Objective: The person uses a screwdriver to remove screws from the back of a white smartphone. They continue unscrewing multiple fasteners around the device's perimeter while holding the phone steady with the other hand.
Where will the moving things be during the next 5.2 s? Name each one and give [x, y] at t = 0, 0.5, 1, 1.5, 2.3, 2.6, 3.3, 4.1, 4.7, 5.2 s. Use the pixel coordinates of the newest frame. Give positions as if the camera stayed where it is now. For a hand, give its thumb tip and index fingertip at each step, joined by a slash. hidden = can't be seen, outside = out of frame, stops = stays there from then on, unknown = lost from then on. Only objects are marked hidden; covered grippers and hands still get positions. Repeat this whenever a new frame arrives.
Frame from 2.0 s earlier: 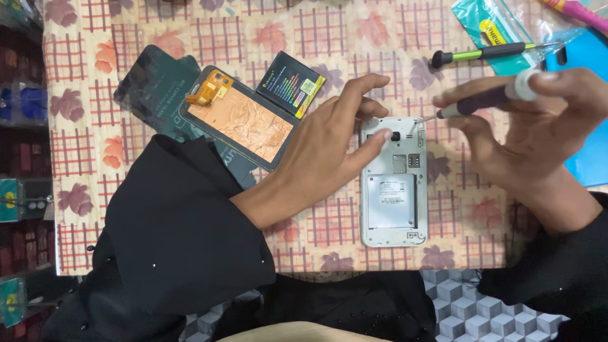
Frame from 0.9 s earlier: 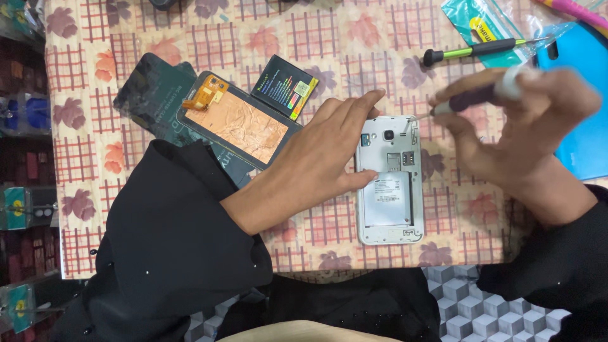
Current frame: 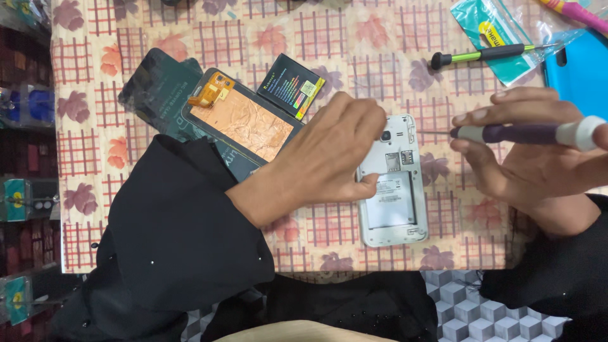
purple and white screwdriver: [518, 134] [473, 143] [469, 140] [467, 145] [440, 146] [439, 144] [458, 131] [450, 138] stops
left hand: [369, 176]/[370, 128] [370, 174]/[379, 126] [372, 179]/[382, 128] [372, 180]/[382, 129] [373, 181]/[384, 127] [372, 181]/[383, 129] stops
right hand: [460, 140]/[576, 124] [431, 143]/[522, 127] [431, 144]/[513, 125] [427, 149]/[495, 120] [430, 160]/[457, 131] [425, 156]/[456, 131] [440, 149]/[494, 112] [430, 148]/[485, 119] [435, 154]/[488, 129] [431, 150]/[472, 121]

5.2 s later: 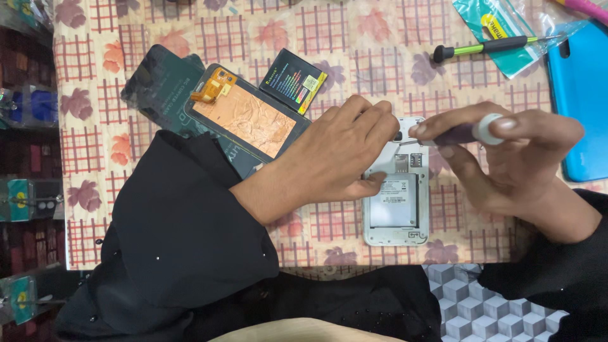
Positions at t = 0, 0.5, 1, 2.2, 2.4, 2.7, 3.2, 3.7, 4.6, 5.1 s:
purple and white screwdriver: [454, 134] [455, 136] [468, 130] [486, 97] [479, 103] [483, 102] [479, 96] [480, 98] [482, 102] [485, 96]
right hand: [433, 147]/[475, 116] [432, 147]/[491, 110] [437, 141]/[491, 101] [446, 111]/[503, 66] [449, 117]/[510, 70] [462, 121]/[517, 79] [461, 118]/[516, 76] [464, 120]/[516, 80] [449, 121]/[519, 77] [458, 107]/[529, 55]

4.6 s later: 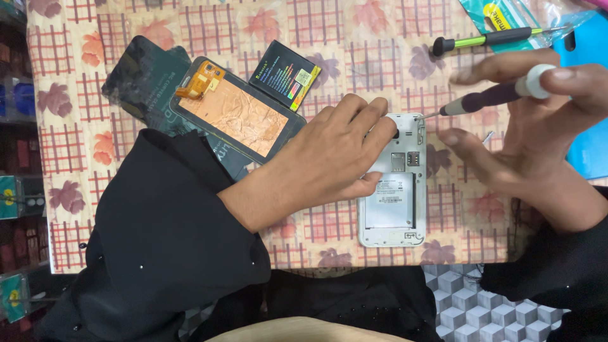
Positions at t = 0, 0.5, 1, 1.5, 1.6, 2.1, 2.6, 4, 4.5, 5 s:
white smartphone with back cover off: [391, 181] [392, 180] [393, 179] [384, 146] [383, 139] [383, 137] [383, 136] [381, 143] [381, 167] [386, 183]
purple and white screwdriver: [488, 98] [491, 92] [494, 93] [504, 177] [482, 196] [475, 208] [462, 212] [582, 123] [565, 135] [536, 142]
left hand: [370, 172]/[381, 125] [368, 170]/[375, 130] [370, 174]/[379, 128] [364, 143]/[372, 95] [364, 138]/[376, 88] [366, 134]/[380, 86] [366, 134]/[378, 85] [364, 151]/[376, 78] [369, 167]/[376, 101] [374, 183]/[386, 118]
right hand: [452, 117]/[531, 72] [461, 102]/[543, 48] [450, 111]/[529, 63] [475, 200]/[509, 170] [461, 209]/[481, 178] [453, 230]/[438, 205] [448, 224]/[459, 209] [554, 157]/[573, 129] [539, 149]/[569, 123] [500, 153]/[539, 131]

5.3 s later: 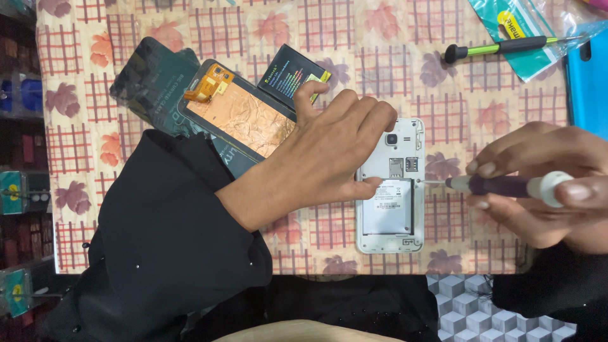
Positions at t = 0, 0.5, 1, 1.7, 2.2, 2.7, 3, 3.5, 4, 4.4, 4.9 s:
purple and white screwdriver: [499, 186] [480, 192] [469, 195] [473, 180] [468, 198] [454, 193] [469, 184] [458, 196] [468, 203] [468, 195] [470, 198]
left hand: [377, 185]/[390, 120] [377, 185]/[390, 118] [376, 186]/[389, 119] [390, 205]/[412, 145] [403, 227]/[405, 166] [409, 244]/[410, 166] stops
right hand: [478, 194]/[560, 179] [465, 204]/[516, 192] [473, 223]/[506, 195] [474, 207]/[502, 185] [471, 228]/[481, 213] [455, 207]/[484, 191] [470, 203]/[502, 187] [455, 215]/[493, 203] [440, 219]/[481, 210] [453, 206]/[488, 204] [453, 203]/[490, 199]

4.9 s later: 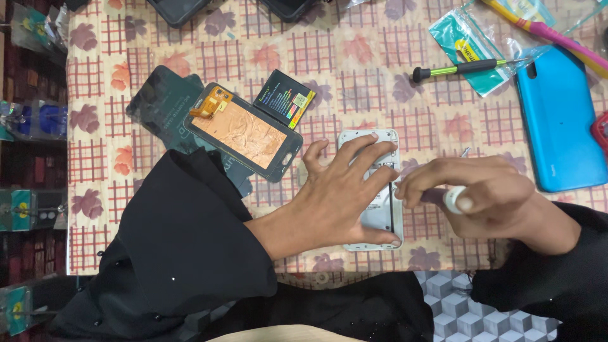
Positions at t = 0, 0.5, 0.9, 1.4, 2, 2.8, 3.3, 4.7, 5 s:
purple and white screwdriver: [433, 196] [434, 203] [430, 199] [433, 192] [427, 197] [436, 194] [437, 186] [541, 156] [542, 156]
left hand: [394, 246]/[389, 175] [394, 247]/[389, 175] [394, 246]/[389, 175] [393, 246]/[390, 175] [393, 247]/[391, 171] [394, 247]/[391, 174] [395, 226]/[393, 174] [377, 199]/[358, 197] [379, 194]/[365, 195]
right hand: [424, 204]/[443, 193] [421, 211]/[442, 195] [423, 213]/[444, 199] [418, 208]/[440, 191] [430, 215]/[441, 212] [426, 209]/[447, 186] [430, 207]/[457, 176] [507, 149]/[519, 145] [502, 153]/[520, 145]

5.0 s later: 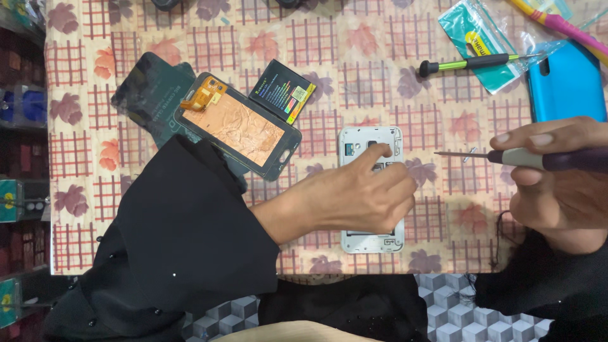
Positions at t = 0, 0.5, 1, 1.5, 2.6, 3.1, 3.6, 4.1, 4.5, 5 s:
purple and white screwdriver: [561, 160] [550, 158] [541, 161] [453, 193] [448, 202] [447, 212] [551, 191] [547, 167] [537, 162] [528, 164]
left hand: [388, 194]/[373, 194] [390, 190]/[397, 184] [387, 189]/[405, 181] [386, 190]/[396, 181] [391, 192]/[393, 183] [380, 188]/[393, 183] [379, 194]/[367, 198] [389, 196]/[370, 196] [391, 192]/[379, 190] [394, 187]/[395, 184]
right hand: [519, 154]/[537, 146] [501, 160]/[559, 135] [493, 167]/[580, 140] [446, 211]/[481, 173] [467, 233]/[442, 204] [440, 215]/[437, 189] [510, 186]/[547, 154] [527, 169]/[541, 140] [510, 162]/[526, 144] [499, 167]/[516, 143]

